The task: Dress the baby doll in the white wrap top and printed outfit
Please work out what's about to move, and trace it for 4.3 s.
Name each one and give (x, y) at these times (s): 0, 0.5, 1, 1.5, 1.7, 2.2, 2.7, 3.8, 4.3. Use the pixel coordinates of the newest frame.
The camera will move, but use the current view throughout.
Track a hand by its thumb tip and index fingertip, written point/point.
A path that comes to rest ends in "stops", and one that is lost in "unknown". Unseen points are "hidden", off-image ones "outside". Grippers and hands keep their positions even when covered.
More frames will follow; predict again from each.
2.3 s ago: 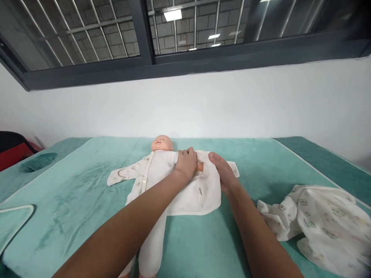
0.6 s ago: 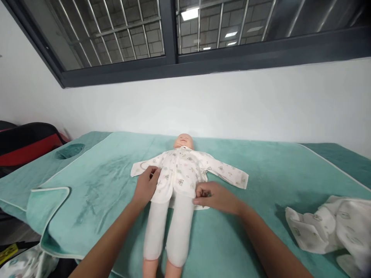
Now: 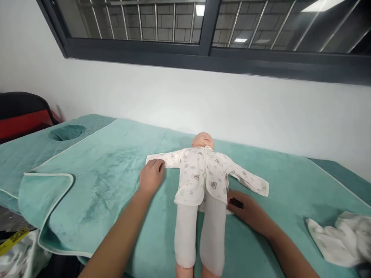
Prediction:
white printed wrap top: (203, 174) (207, 174) (204, 174) (205, 175) (206, 175) (206, 176) (207, 177) (214, 184) (214, 184)
printed baby pants: (345, 241) (345, 241) (345, 241) (345, 241) (345, 241) (345, 241) (345, 241) (189, 201) (186, 204)
left hand: (162, 164)/(164, 164) (152, 161)/(151, 157) (141, 163)/(143, 160) (169, 195)/(171, 190) (176, 208)/(178, 198) (173, 202)/(178, 200) (175, 208)/(179, 208) (180, 201)/(200, 213) (182, 225)/(195, 217)
right hand: (226, 202)/(227, 206) (244, 183)/(243, 178) (225, 213)/(222, 198) (234, 216)/(229, 214) (234, 218)/(230, 216) (235, 217)/(231, 215) (284, 237)/(290, 226) outside (213, 197)/(218, 198)

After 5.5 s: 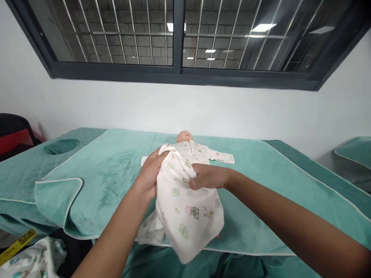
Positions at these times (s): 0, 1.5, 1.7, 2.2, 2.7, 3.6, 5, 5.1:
printed baby pants: (184, 202) (208, 235) (216, 249) (213, 236) (200, 210) (189, 207) (191, 209) (188, 213)
baby doll: (186, 143) (186, 143) (186, 143) (198, 172) (196, 169) (188, 171) stops
left hand: (178, 151)/(175, 154) (208, 221)/(210, 205) (215, 236)/(215, 218) (215, 211)/(216, 208) (210, 183)/(209, 180) (202, 172)/(199, 168) (187, 176)/(188, 174) (186, 174)/(187, 174)
right hand: (184, 185)/(175, 186) (217, 215)/(203, 210) (223, 234)/(212, 231) (223, 220)/(215, 209) (217, 194)/(215, 192) (202, 188)/(196, 182) (191, 194)/(185, 190) (191, 203)/(186, 196)

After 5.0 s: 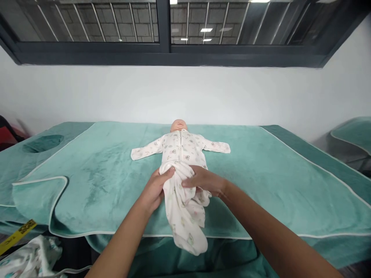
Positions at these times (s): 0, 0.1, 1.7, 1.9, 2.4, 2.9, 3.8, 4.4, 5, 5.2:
white printed wrap top: (183, 147) (183, 147) (183, 147) (183, 147) (183, 147) (183, 147) (183, 147) (181, 144) (203, 153) (207, 148)
printed baby pants: (184, 201) (181, 205) (181, 218) (181, 214) (177, 203) (176, 209) (176, 201) stops
left hand: (177, 168)/(179, 166) (175, 166)/(178, 166) (164, 212)/(167, 208) (160, 193)/(160, 199) (165, 166)/(162, 173) (158, 198)/(157, 208) (150, 183)/(150, 181) (176, 167)/(176, 160) (143, 165)/(144, 162) (164, 174)/(166, 173)
right hand: (180, 188)/(175, 183) (180, 197)/(176, 190) (172, 201)/(176, 197) (171, 201)/(168, 193) (172, 201)/(169, 191) (171, 195)/(170, 195) (179, 182)/(180, 183) (186, 159)/(187, 163) (218, 168)/(219, 164) (191, 186)/(191, 189)

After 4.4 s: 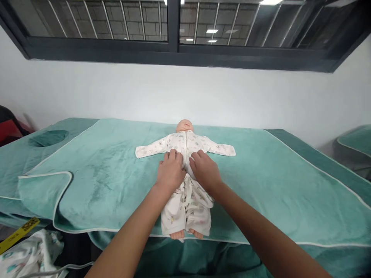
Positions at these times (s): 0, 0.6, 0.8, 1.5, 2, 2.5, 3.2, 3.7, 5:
white printed wrap top: (187, 145) (207, 154) (213, 147) stops
printed baby pants: (187, 207) (187, 207) (183, 202) (194, 205) (189, 198) (188, 185) (192, 181) (191, 183) (187, 184)
left hand: (181, 168)/(182, 161) (148, 164)/(149, 161) (170, 174)/(172, 173) (180, 192)/(184, 192) (174, 165)/(176, 163) (173, 147)/(171, 149) (178, 161)/(179, 154) (175, 158)/(169, 160) unknown
right hand: (192, 160)/(193, 164) (224, 170)/(225, 167) (197, 188)/(197, 191) (208, 173)/(209, 174) (200, 169)/(195, 153) (199, 144)/(198, 145) (205, 149)/(209, 155) (203, 155)/(204, 151) (200, 154)/(203, 153)

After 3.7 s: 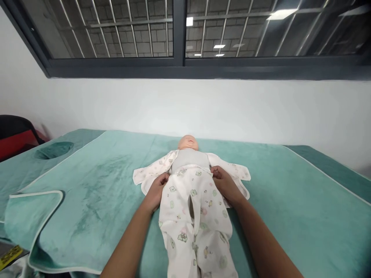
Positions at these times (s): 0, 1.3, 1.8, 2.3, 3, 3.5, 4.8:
printed baby pants: (194, 216) (189, 215) (189, 216) (189, 215) (188, 211) (189, 212) (190, 200)
right hand: (209, 179)/(211, 175) (206, 178)/(210, 177) (205, 177)/(209, 175) (206, 172)/(208, 169) (204, 163)/(200, 165) (209, 163)/(205, 167) (197, 151)/(197, 154)

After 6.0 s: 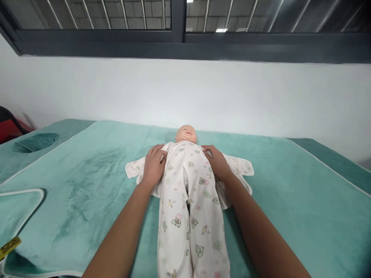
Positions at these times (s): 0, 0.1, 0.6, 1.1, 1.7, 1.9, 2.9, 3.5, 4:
printed baby pants: (190, 202) (190, 205) (190, 206) (190, 201) (189, 201) (189, 201) (187, 206) (187, 200) (190, 213)
left hand: (164, 158)/(168, 156) (164, 167)/(166, 166) (167, 172)/(169, 169) (167, 166)/(171, 163) (164, 160)/(167, 155) (163, 159)/(165, 156) outside outside outside
right hand: (205, 152)/(202, 152) (206, 156)/(204, 157) (205, 168)/(201, 164) (203, 163)/(200, 159) (204, 159)/(204, 157) (203, 159)/(203, 153) outside outside/(217, 275) outside

